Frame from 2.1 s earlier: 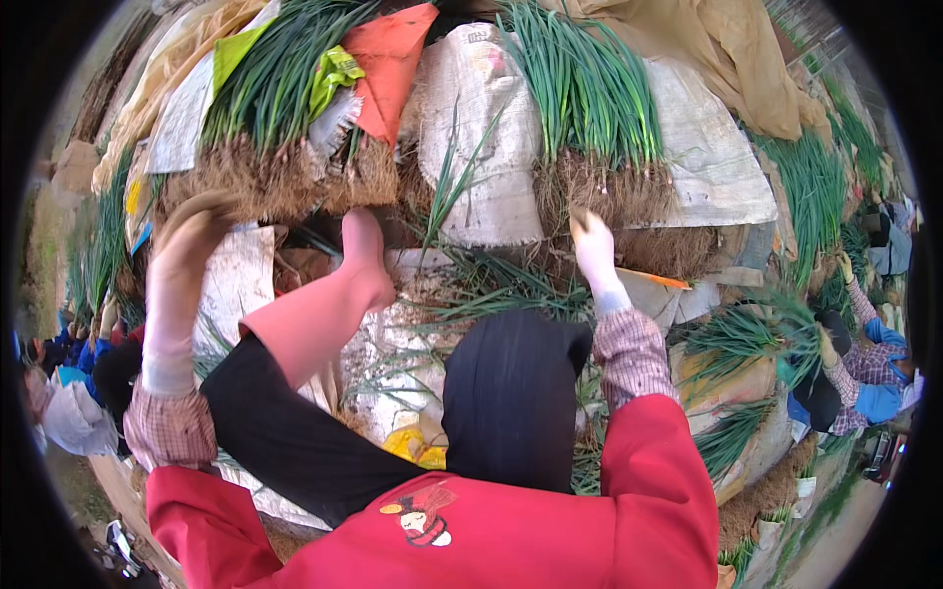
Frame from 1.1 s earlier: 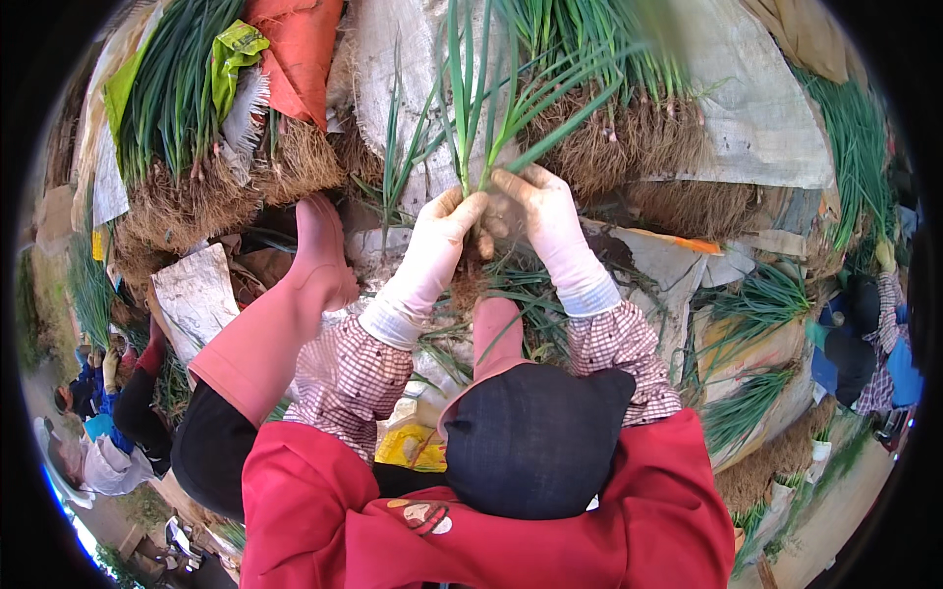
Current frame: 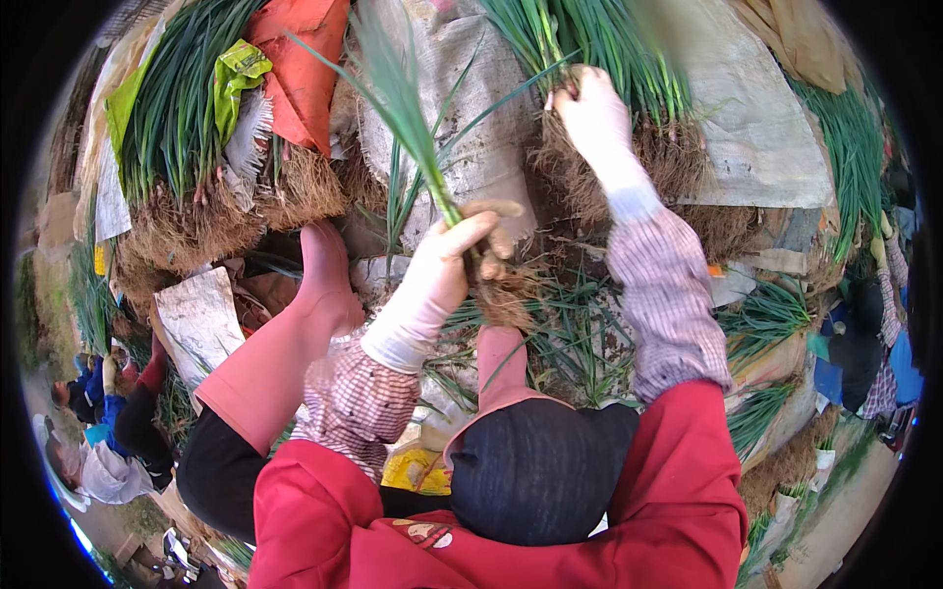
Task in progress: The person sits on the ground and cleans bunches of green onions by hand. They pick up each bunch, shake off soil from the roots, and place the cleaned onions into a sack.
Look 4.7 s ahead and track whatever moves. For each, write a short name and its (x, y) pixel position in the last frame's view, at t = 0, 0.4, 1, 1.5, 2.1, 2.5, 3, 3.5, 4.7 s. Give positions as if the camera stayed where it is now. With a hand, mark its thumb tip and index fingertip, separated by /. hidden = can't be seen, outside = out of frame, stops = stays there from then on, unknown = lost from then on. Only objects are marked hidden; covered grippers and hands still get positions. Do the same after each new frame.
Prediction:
bunch of green onions: (427, 165) (463, 166) (441, 196) (462, 205) (422, 192) (468, 200) (392, 158) (410, 169) (358, 174)
left hand: (490, 217)/(512, 213) (517, 198)/(524, 201) (492, 234)/(502, 238) (493, 243)/(510, 262) (465, 228)/(482, 227) (503, 241)/(514, 247) (437, 182)/(458, 183) (460, 197)/(466, 205) (416, 185)/(433, 176)
right hand: (561, 95)/(575, 78) (520, 231)/(526, 217) (519, 214)/(513, 206) (504, 226)/(504, 238) (538, 232)/(547, 232) (507, 226)/(523, 238) (509, 170)/(520, 175) (515, 181)/(527, 193) (527, 179)/(535, 155)

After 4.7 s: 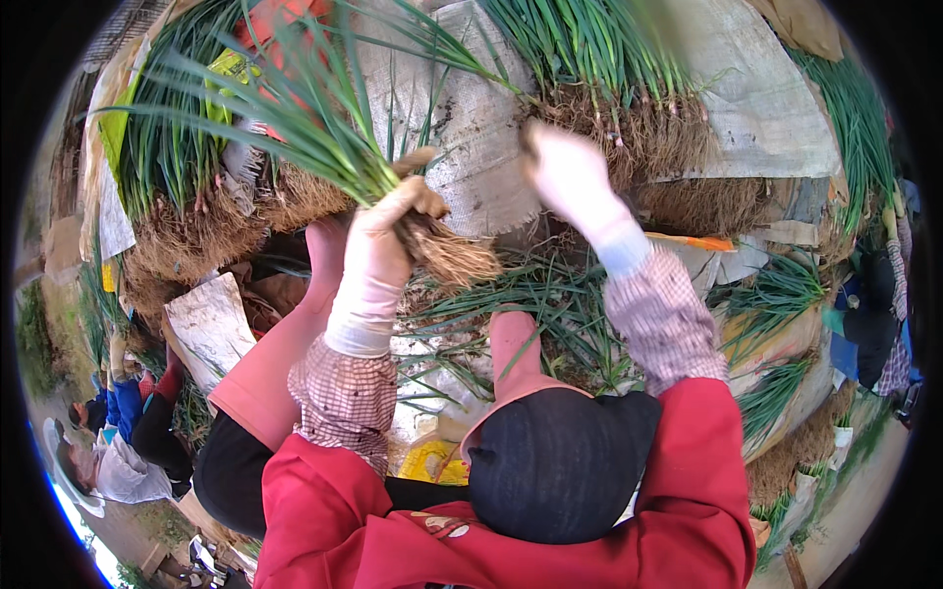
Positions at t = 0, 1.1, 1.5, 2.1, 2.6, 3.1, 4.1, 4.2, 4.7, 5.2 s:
bunch of green onions: (354, 165) (428, 153) (386, 162) (415, 177) (420, 182) (437, 171) (449, 174) (437, 170) (405, 176) (402, 163)
left hand: (414, 171)/(431, 161) (463, 191)/(478, 189) (426, 186)/(444, 183) (468, 219)/(485, 221) (476, 217)/(493, 210) (486, 224)/(493, 218) (497, 224)/(506, 215) (483, 218)/(490, 212) (447, 212)/(466, 201) (437, 200)/(458, 177)
right hand: (530, 159)/(536, 135) (606, 119)/(632, 86) (608, 114)/(628, 90) (575, 195)/(577, 190) (589, 235)/(594, 218) (550, 216)/(563, 211) (510, 185)/(517, 188) (538, 196)/(545, 197) (546, 125)/(553, 132) (539, 244)/(553, 227)

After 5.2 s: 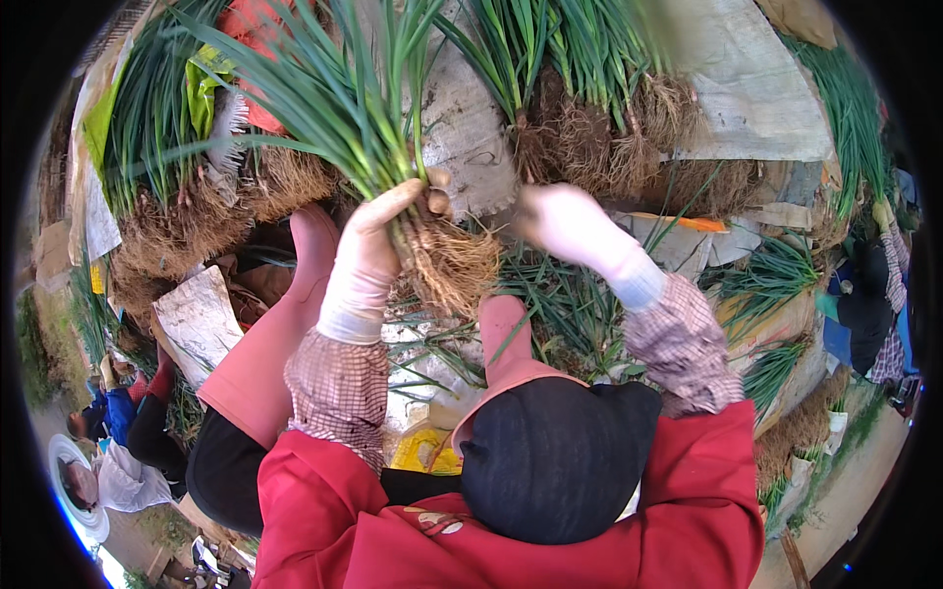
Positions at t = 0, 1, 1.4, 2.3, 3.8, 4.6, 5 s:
bunch of green onions: (376, 150) (405, 171) (396, 170) (367, 161) (412, 153) (327, 117) (421, 133)
left hand: (412, 186)/(433, 162) (439, 218)/(474, 212) (426, 210)/(439, 208) (415, 199)/(434, 177) (449, 222)/(461, 201) (360, 166)/(379, 129) (454, 188)/(464, 186)
right hand: (520, 228)/(534, 210) (541, 138)/(533, 153) (485, 188)/(499, 196) (550, 240)/(562, 236) (474, 181)/(486, 171) (573, 162)/(584, 155) (467, 157)/(469, 156)

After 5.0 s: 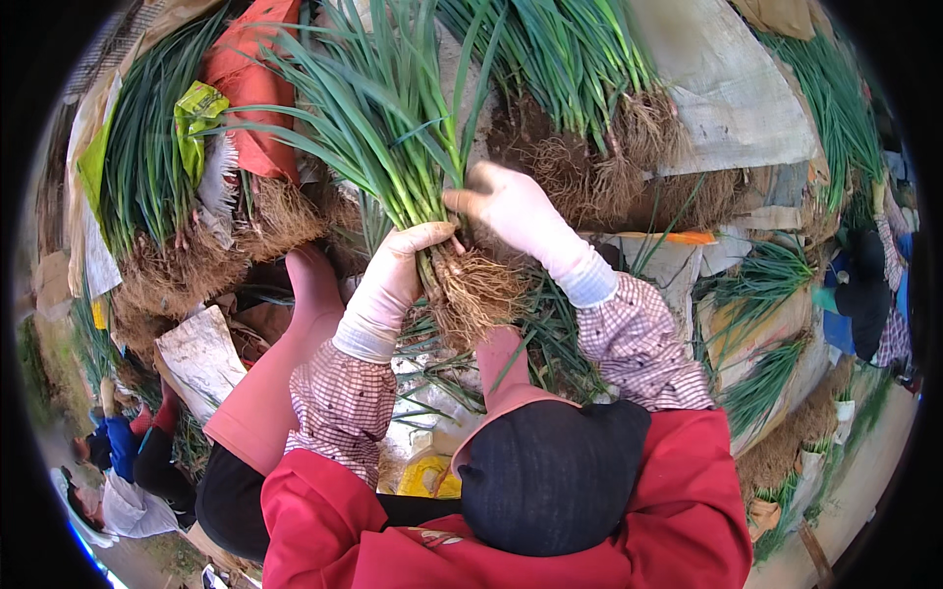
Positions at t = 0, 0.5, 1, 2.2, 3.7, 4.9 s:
bunch of green onions: (410, 169) (365, 173) (407, 174) (439, 175) (464, 183) (417, 202)
left hand: (444, 224)/(455, 219) (399, 224)/(420, 196) (440, 226)/(458, 215) (461, 244)/(490, 223) (505, 249)/(522, 239) (440, 275)/(463, 255)
right hand: (456, 191)/(458, 189) (534, 179)/(545, 171) (481, 235)/(497, 220) (606, 161)/(621, 167) (560, 267)/(562, 258) (525, 208)/(522, 215)

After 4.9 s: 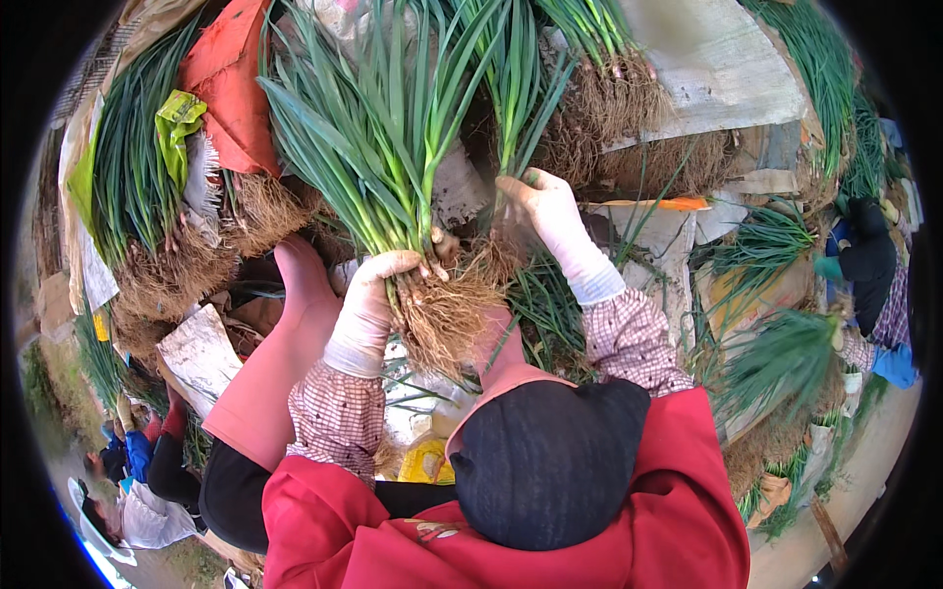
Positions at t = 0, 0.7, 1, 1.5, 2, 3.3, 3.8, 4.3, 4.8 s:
bunch of green onions: (392, 184) (423, 194) (417, 185) (330, 167) (419, 162) (388, 172) (401, 175) (351, 175) (386, 183)
left hand: (418, 254)/(442, 234) (435, 269)/(465, 249) (433, 256)/(457, 233) (370, 235)/(393, 195) (440, 229)/(461, 213) (404, 236)/(449, 206) (414, 240)/(438, 231) (368, 237)/(394, 207) (395, 251)/(437, 220)
right hand: (503, 183)/(501, 191) (502, 233)/(506, 220) (501, 206)/(488, 205) (541, 175)/(558, 160) (500, 205)/(493, 198) (505, 209)/(500, 195) (473, 175)/(465, 175) (448, 162)/(450, 164) (441, 188)/(427, 190)

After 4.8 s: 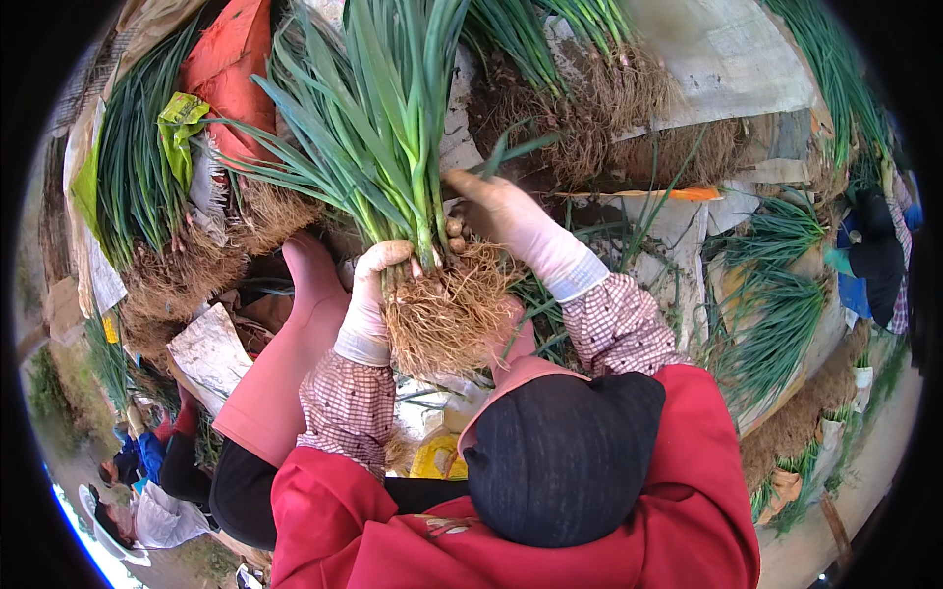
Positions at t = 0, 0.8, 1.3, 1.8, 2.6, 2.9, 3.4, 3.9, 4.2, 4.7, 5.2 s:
bunch of green onions: (395, 177) (385, 176) (397, 197) (374, 185) (400, 184) (424, 121) (181, 257) (130, 421) (168, 507) (313, 429) (301, 444)
left hand: (405, 246)/(447, 214) (394, 278)/(413, 258) (419, 306)/(427, 286) (392, 304)/(425, 271) (415, 263)/(442, 249) (391, 138)/(442, 122) (120, 264)/(155, 183) (90, 429)/(83, 429) (166, 546)/(156, 532) (337, 418)/(341, 410) (322, 412)/(308, 404)
right hand: (451, 182)/(437, 183) (605, 290)/(609, 273) (510, 69)/(508, 58) (680, 51)/(683, 30) (491, 184)/(506, 188) (540, 226)/(505, 184) (715, 323)/(704, 320) outside (410, 42)/(412, 63) (485, 223)/(475, 232) (612, 259)/(602, 258)

